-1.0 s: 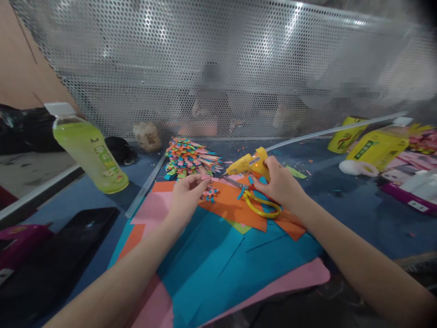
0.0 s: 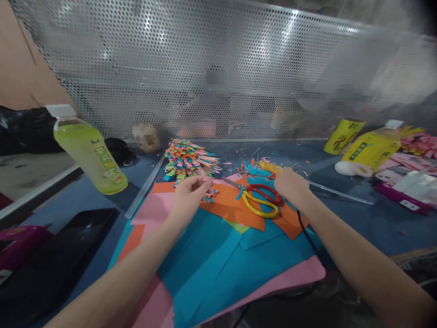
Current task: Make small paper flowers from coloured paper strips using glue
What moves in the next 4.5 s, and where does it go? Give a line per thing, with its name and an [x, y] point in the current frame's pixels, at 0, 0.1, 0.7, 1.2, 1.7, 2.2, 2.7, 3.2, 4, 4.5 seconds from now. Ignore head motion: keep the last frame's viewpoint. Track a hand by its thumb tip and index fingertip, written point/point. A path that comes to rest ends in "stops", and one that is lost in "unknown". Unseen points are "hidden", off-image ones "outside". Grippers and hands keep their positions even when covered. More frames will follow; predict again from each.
yellow hot glue gun: [272, 169] [273, 173] [277, 177] stops
small pink and blue paper flower: [210, 194] [210, 194] hidden hidden [210, 191] [220, 191] [226, 193] [231, 194] [236, 201] [238, 202]
pink paper strip: [211, 180] [211, 181] [223, 189] [237, 205] [238, 196] [238, 198] [240, 199] [243, 196] [251, 191] [244, 197]
left hand: [214, 180]/[214, 183] [214, 181]/[214, 184] [226, 191]/[222, 182] [234, 205]/[232, 185] [213, 193]/[209, 179] [221, 188]/[217, 178] [227, 191]/[223, 189] [232, 195]/[228, 193] [228, 209]/[235, 203] [229, 211]/[238, 207]
right hand: [278, 178]/[277, 177] [279, 182]/[277, 181] [245, 185]/[241, 186] [239, 202]/[239, 208] [238, 194]/[239, 199] [239, 195]/[238, 197] [240, 195]/[239, 198] [242, 190]/[244, 193] [253, 185]/[252, 188] [252, 197]/[246, 197]

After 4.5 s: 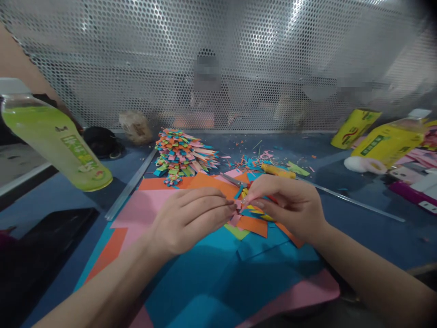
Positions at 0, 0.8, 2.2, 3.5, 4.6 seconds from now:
small pink and blue paper flower: [237, 209] [238, 207] [236, 202] [236, 205] [237, 199]
pink paper strip: [244, 203] [248, 201] [243, 193] [241, 188] [244, 213]
left hand: [225, 218]/[237, 214] [226, 219]/[235, 213] [236, 209]/[227, 211] [237, 213]/[228, 211] [216, 206]/[229, 204]
right hand: [254, 203]/[247, 203] [256, 200]/[248, 204] [249, 191]/[246, 194] [245, 188]/[242, 199] [249, 183]/[248, 198]

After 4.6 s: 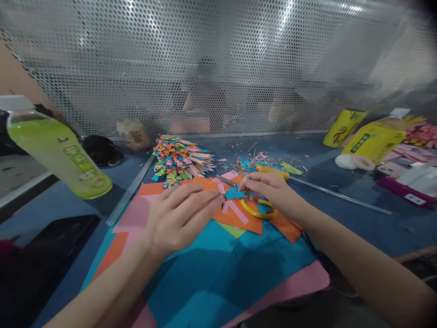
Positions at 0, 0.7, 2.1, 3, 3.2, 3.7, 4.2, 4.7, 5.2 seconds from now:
yellow hot glue gun: [275, 172] [275, 172] [275, 172] [272, 170] [272, 170] [275, 151] [255, 152] [250, 155] [247, 159]
small pink and blue paper flower: [231, 200] [233, 201] [231, 199] [209, 187] [207, 186] [208, 185] [199, 181] [200, 221] [200, 221]
pink paper strip: [238, 212] [239, 213] [239, 209] [223, 188] [221, 188] [222, 187] [212, 184] [213, 226] [213, 226]
left hand: [212, 207]/[223, 204] [216, 209]/[226, 209] [213, 205]/[223, 205] [205, 188]/[206, 187] [204, 188]/[205, 187] [204, 186]/[205, 185] [193, 182]/[198, 180] [209, 191]/[205, 175] [204, 184]/[204, 174]
right hand: [242, 184]/[242, 198] [231, 207]/[227, 214] [231, 202]/[228, 209] unknown

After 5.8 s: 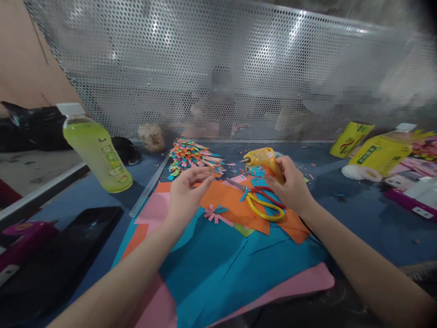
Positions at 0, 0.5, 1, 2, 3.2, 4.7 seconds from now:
yellow hot glue gun: [264, 159] [245, 178] [239, 182] stops
left hand: [216, 176]/[211, 171] [233, 184]/[222, 174] [238, 187]/[227, 182] [235, 185]/[226, 170] [232, 184]/[225, 168] [230, 184]/[213, 161]
right hand: [263, 176]/[273, 171] [251, 184]/[256, 186] [247, 192]/[250, 190] [255, 189]/[256, 190] [249, 190]/[250, 194] [250, 189]/[250, 193]

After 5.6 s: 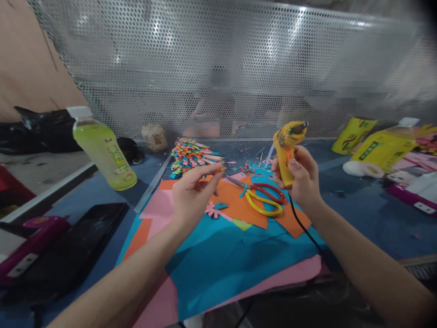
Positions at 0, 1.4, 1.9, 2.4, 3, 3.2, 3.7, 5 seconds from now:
yellow hot glue gun: [287, 144] [315, 125] [309, 126] [303, 127] [298, 130] [298, 130] [300, 126] [298, 130]
left hand: [221, 176]/[222, 167] [263, 156]/[269, 155] [258, 157]/[263, 161] [258, 164]/[259, 162] [258, 165]/[257, 166] [255, 165]/[255, 165] [264, 158]/[263, 161] [269, 158]/[268, 155]
right hand: [287, 157]/[287, 160] [313, 137]/[312, 138] unknown

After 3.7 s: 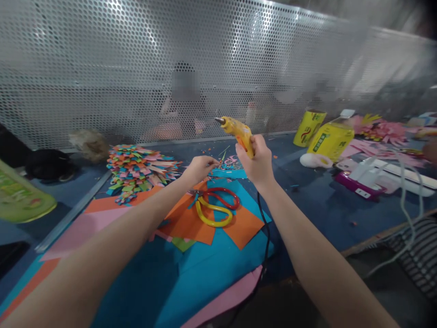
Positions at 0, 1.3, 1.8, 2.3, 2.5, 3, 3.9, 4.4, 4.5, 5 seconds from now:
yellow hot glue gun: [239, 130] [237, 134] [228, 144] [214, 155] [213, 157] [199, 172] stops
small pink and blue paper flower: [154, 234] [154, 234] [154, 234] [154, 234] [154, 234] [159, 232] [154, 224] [151, 218] [152, 216] [157, 218]
pink paper strip: [163, 235] [163, 235] [163, 235] [163, 235] [163, 235] [167, 244] [163, 228] [163, 220] [164, 218] [169, 215]
left hand: [218, 164]/[219, 167] [221, 164]/[222, 160] [185, 187]/[194, 171] [140, 209]/[156, 192] [132, 212]/[145, 196] [149, 240]/[150, 228] [145, 226]/[145, 206] [141, 211]/[147, 203] [141, 209]/[147, 203] [144, 216]/[147, 204]
right hand: [236, 147]/[247, 148] [235, 147]/[246, 149] [224, 157]/[235, 154] [210, 173]/[222, 163] [209, 175]/[221, 165] [201, 191]/[210, 178] stops

